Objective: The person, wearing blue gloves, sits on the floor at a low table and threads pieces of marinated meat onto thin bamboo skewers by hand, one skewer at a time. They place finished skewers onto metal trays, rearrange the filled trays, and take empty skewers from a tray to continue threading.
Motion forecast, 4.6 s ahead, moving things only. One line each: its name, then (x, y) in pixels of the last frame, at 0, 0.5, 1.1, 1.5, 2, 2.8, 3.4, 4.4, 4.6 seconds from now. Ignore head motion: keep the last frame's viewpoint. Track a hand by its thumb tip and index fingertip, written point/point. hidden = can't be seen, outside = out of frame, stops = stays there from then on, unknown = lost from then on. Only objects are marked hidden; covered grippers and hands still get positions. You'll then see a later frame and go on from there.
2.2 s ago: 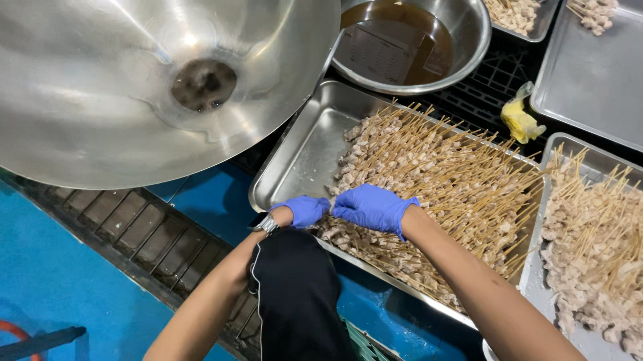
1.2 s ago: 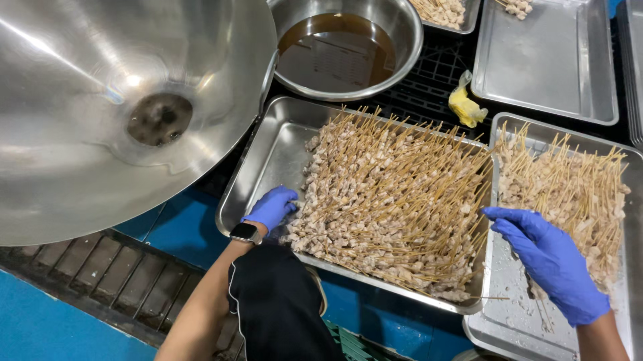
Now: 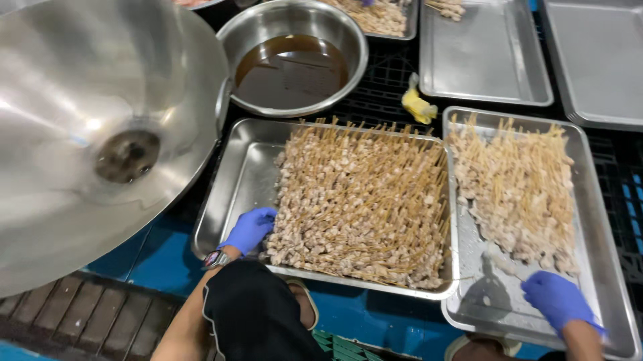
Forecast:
single meat skewer: (505, 266) (329, 175) hidden hidden hidden hidden hidden hidden hidden
bunch of meat skewers: hidden hidden hidden hidden hidden (526, 233) (526, 233) (548, 242) (557, 260)
left hand: (276, 223)/(280, 211) (276, 226)/(279, 216) (267, 220)/(266, 210) (276, 220)/(281, 200) (255, 204)/(258, 193) (393, 208)/(394, 192) (384, 209)/(384, 192) (388, 208)/(389, 192) (399, 214)/(399, 198)
right hand: (521, 286)/(525, 288) (356, 192)/(351, 186) (284, 201)/(289, 202) (286, 189)/(287, 181) (542, 198)/(545, 189) (524, 216)/(546, 201) (522, 204)/(528, 212) (552, 219)/(549, 225) (567, 229)/(556, 235)

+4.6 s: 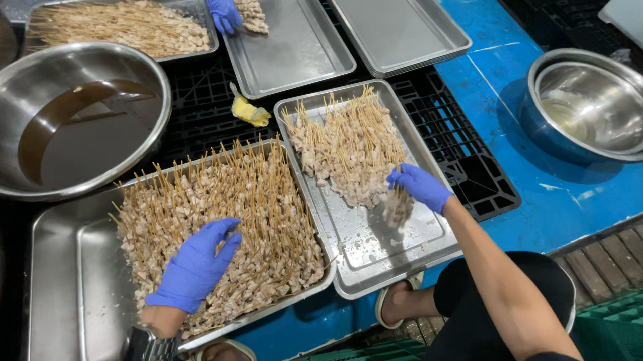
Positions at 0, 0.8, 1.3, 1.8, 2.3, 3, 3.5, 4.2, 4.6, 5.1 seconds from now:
bunch of meat skewers: (398, 201) (298, 209) (283, 211) (276, 209) (286, 206) (292, 206) (288, 208) (289, 204) (286, 209) (284, 212)
left hand: (240, 239)/(238, 221) (302, 230)/(291, 212) (286, 227)/(283, 210) (280, 222)/(261, 204) (289, 230)/(278, 204) (286, 222)/(291, 207) (292, 226)/(295, 211) (289, 222)/(284, 206) (288, 220)/(285, 210) (278, 222)/(287, 214)
right hand: (393, 174)/(391, 181) (321, 224)/(315, 210) (301, 220)/(299, 212) (302, 211)/(301, 201) (298, 219)/(296, 206) (299, 214)/(295, 203) (297, 229)/(296, 202) (299, 218)/(296, 198) (301, 223)/(299, 210) (297, 222)/(296, 208)

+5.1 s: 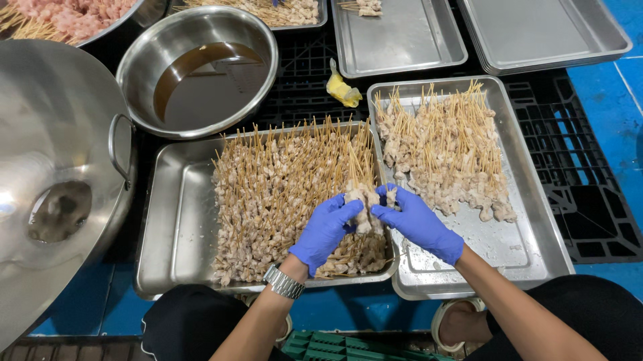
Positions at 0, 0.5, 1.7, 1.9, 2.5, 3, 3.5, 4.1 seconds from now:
left hand: (356, 205)/(364, 200) (359, 203)/(361, 192) (373, 216)/(356, 194) (372, 216)/(355, 196) (374, 214)/(371, 192) (374, 217)/(368, 191) (365, 208)/(366, 185) (365, 214)/(364, 196)
right hand: (373, 209)/(373, 195) (375, 209)/(377, 191) (384, 206)/(388, 189) (384, 207)/(390, 190) (380, 206)/(384, 190) (382, 209)/(387, 193) (400, 179)/(390, 175) (408, 185)/(410, 194)

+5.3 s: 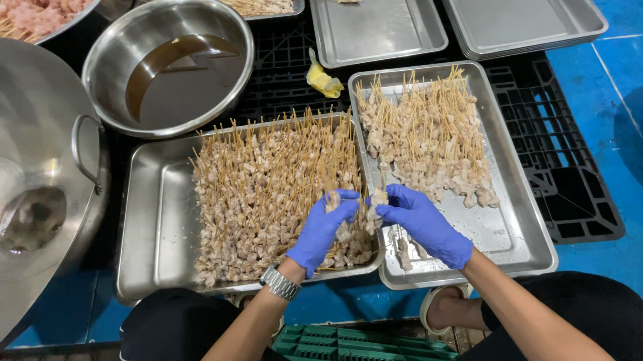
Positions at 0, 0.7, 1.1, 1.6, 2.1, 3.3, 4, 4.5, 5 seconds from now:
bunch of meat skewers: (352, 207) (347, 204) (346, 204) (339, 198) (328, 210) (359, 196) (350, 195) (356, 198) (358, 198)
left hand: (354, 206)/(356, 196) (363, 208)/(359, 196) (359, 208)/(354, 198) (348, 197)/(352, 184) (320, 194)/(335, 183) (356, 208)/(354, 196) (358, 206)/(354, 195) (366, 212)/(359, 204) (360, 210)/(361, 200)
right hand: (379, 210)/(375, 200) (366, 214)/(368, 198) (362, 215)/(365, 199) (371, 196)/(367, 188) (405, 184)/(407, 175) (364, 217)/(363, 196) (370, 201)/(363, 185) (372, 205)/(366, 189) (373, 203)/(367, 190)

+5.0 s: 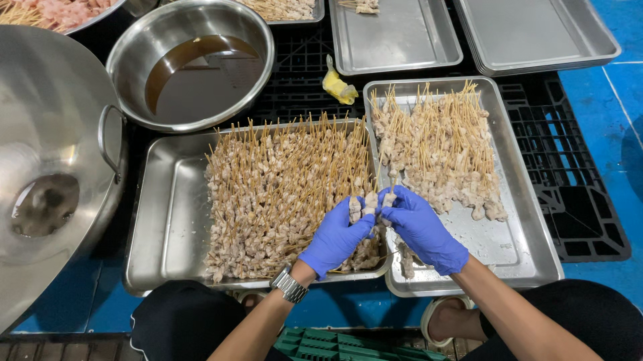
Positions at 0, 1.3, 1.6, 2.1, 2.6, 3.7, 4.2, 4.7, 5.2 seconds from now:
bunch of meat skewers: (369, 204) (417, 246) (412, 248) (422, 250) (432, 250) (421, 235) (420, 233) (447, 207) (200, 154)
left hand: (370, 215)/(372, 205) (372, 220)/(369, 199) (369, 218)/(367, 197) (369, 217)/(367, 199) (369, 221)/(369, 203) (360, 214)/(360, 198) (274, 167)/(270, 149) (166, 199)/(163, 184) (225, 253)/(224, 255)
right hand: (383, 209)/(378, 196) (413, 224)/(424, 221) (395, 231)/(411, 224) (406, 222)/(414, 223) (427, 232)/(431, 228) (436, 224)/(439, 221) (437, 226)/(441, 221) (457, 196)/(463, 193) (200, 147)/(201, 139)

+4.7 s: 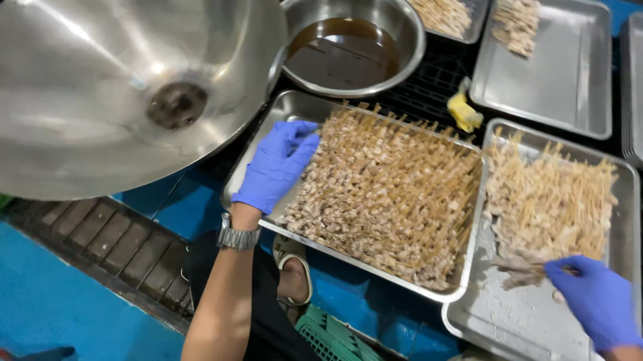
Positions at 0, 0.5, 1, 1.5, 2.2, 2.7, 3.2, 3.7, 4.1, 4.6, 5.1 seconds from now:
bunch of meat skewers: (525, 273) (341, 118) (302, 122) (313, 119) (306, 129) (314, 128) (309, 127) (322, 117) stops
left hand: (317, 142)/(314, 128) (320, 211)/(316, 212) (337, 196)/(332, 191) (352, 197)/(342, 189) (350, 199)/(339, 194) (317, 184)/(312, 181) (313, 180)/(313, 175) (339, 189)/(335, 175) (360, 202)/(352, 181) (364, 205)/(360, 184) (366, 204)/(360, 183)
right hand: (550, 267)/(556, 268) (359, 111)/(360, 105) (295, 99)/(291, 93) (321, 101)/(323, 105) (289, 128)/(284, 124) (300, 126)/(304, 124) (297, 122)/(295, 112) (519, 178)/(526, 169) (577, 233)/(592, 229) (593, 247)/(613, 239) (521, 213)/(542, 197)

